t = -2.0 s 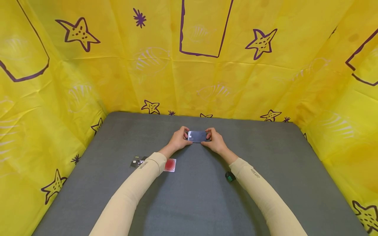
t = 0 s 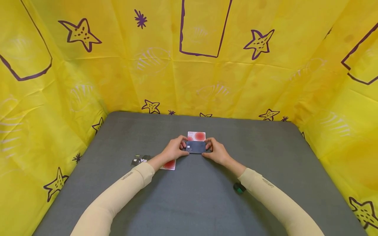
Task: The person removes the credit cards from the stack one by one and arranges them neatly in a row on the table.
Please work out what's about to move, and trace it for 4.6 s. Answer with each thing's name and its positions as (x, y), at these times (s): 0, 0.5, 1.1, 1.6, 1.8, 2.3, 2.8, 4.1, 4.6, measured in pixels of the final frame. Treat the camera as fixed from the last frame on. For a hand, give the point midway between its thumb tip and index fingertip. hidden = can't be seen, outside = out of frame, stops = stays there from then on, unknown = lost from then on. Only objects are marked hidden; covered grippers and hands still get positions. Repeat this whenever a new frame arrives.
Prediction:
black credit card: (196, 147) (195, 152) (194, 157) (192, 160) (191, 162) (188, 164) stops
left hand: (186, 148) (185, 153) (183, 158) (180, 162) (179, 164) (177, 165) stops
right hand: (202, 149) (202, 154) (200, 159) (197, 163) (196, 165) (194, 167) stops

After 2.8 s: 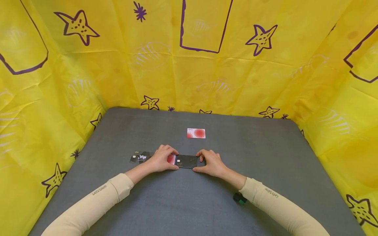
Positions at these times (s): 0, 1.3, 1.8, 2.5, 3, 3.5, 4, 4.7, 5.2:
left hand: (176, 163) (176, 163) (176, 163) (176, 163) (179, 159) (186, 153) (189, 147) (189, 140) (188, 136)
right hand: (193, 165) (193, 165) (192, 165) (192, 164) (194, 161) (197, 155) (200, 149) (202, 141) (204, 137)

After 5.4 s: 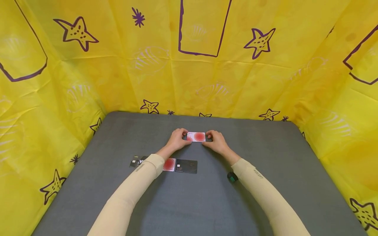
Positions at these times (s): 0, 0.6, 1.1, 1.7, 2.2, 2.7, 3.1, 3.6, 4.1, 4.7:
white and red credit card: (196, 137) (196, 137) (196, 137) (196, 137) (196, 136) (196, 136) (196, 136) (197, 138) (198, 141) (200, 147)
left hand: (187, 138) (187, 138) (187, 138) (187, 138) (187, 137) (187, 136) (187, 137) (188, 139) (189, 142) (191, 147)
right hand: (202, 139) (201, 139) (201, 138) (201, 139) (201, 138) (201, 137) (201, 137) (203, 140) (204, 143) (206, 148)

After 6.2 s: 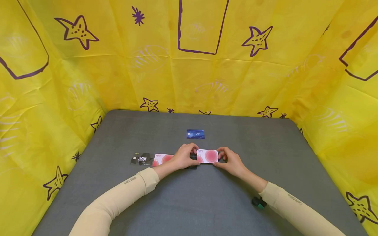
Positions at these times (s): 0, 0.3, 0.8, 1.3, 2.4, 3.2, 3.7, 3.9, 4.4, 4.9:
white and red credit card: (207, 156) (209, 159) (209, 162) stops
left hand: (197, 157) (198, 160) (199, 164) (198, 165) (198, 165) (198, 164) (197, 161) (195, 159) (191, 154) (188, 147)
right hand: (214, 159) (215, 162) (216, 166) (215, 167) (215, 168) (214, 166) (210, 161) (209, 159) (206, 155) (202, 148)

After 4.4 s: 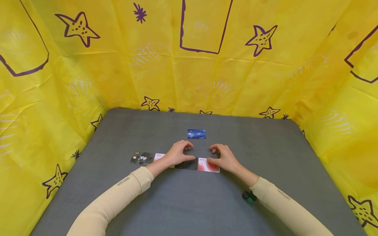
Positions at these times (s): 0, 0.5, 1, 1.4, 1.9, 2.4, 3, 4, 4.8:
left hand: (192, 154) (189, 148) (188, 142) (187, 138) (187, 135) stops
right hand: (207, 156) (203, 148) (203, 142) (202, 139) (201, 136) stops

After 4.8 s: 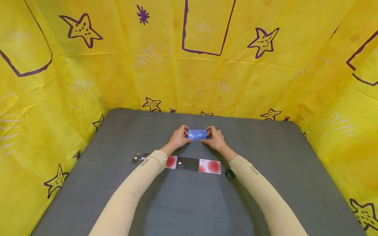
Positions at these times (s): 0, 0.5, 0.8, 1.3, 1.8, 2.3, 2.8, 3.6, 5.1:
blue VIP credit card: (198, 135) (198, 138) (199, 141) (201, 146) (206, 149) (209, 154) (213, 160) (222, 166) (233, 167)
left hand: (188, 135) (188, 138) (189, 141) (191, 146) (196, 149) (199, 155) (202, 160) (211, 167) (223, 169)
right hand: (202, 136) (204, 139) (205, 142) (207, 147) (212, 151) (215, 157) (220, 163) (228, 169) (240, 170)

